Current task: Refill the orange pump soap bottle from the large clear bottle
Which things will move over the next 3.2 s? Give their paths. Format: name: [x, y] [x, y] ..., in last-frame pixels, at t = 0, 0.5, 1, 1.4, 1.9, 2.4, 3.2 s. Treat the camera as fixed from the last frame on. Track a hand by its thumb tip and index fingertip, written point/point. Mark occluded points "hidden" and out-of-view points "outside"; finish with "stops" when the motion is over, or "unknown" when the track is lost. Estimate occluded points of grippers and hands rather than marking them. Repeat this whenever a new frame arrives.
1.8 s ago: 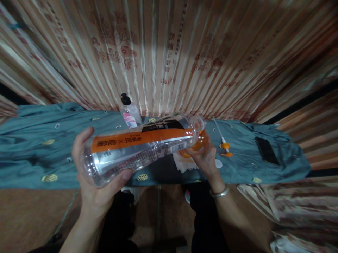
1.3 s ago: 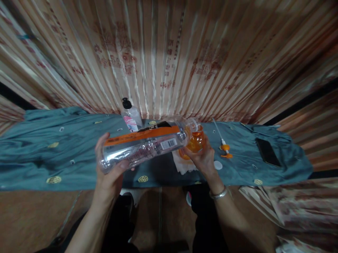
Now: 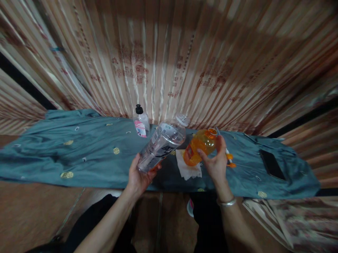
large clear plastic bottle with orange and black label: [162, 145] [155, 145] [147, 140] [141, 137] stops
orange pump head with white tube: [229, 155] [229, 155] [229, 155] [229, 155] [229, 155] [229, 155] [243, 155]
left hand: [143, 151]/[152, 151] [139, 151]/[151, 150] [135, 149]/[142, 147] [145, 158]/[136, 147] [138, 161]/[129, 154] [163, 173]/[157, 170] [194, 160]/[181, 140]
right hand: [198, 148]/[221, 134] [151, 161]/[164, 138] [134, 145]/[148, 136] [132, 147]/[146, 135] [147, 170]/[160, 151] [232, 175]/[225, 172] [236, 152]/[238, 155]

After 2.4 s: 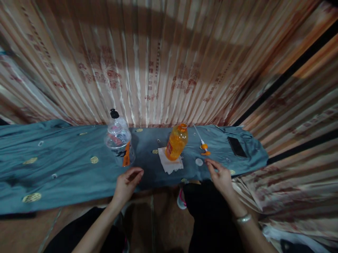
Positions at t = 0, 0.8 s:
orange pump head with white tube: [203, 146] [214, 144]
left hand: [146, 173]/[140, 172] [174, 155]/[161, 139]
right hand: [207, 162]/[202, 161] [209, 143]/[211, 145]

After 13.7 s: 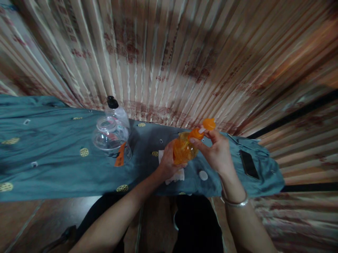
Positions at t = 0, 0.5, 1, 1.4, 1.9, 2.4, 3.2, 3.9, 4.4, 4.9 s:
right hand: [187, 136]/[193, 133] [192, 141]/[190, 132] [192, 141]/[187, 133] [194, 141]/[189, 131] [192, 139]/[192, 134] [186, 135]/[192, 130] [190, 136]/[193, 132] [190, 139]/[186, 132] [184, 136]/[191, 133] [187, 138]/[190, 130]

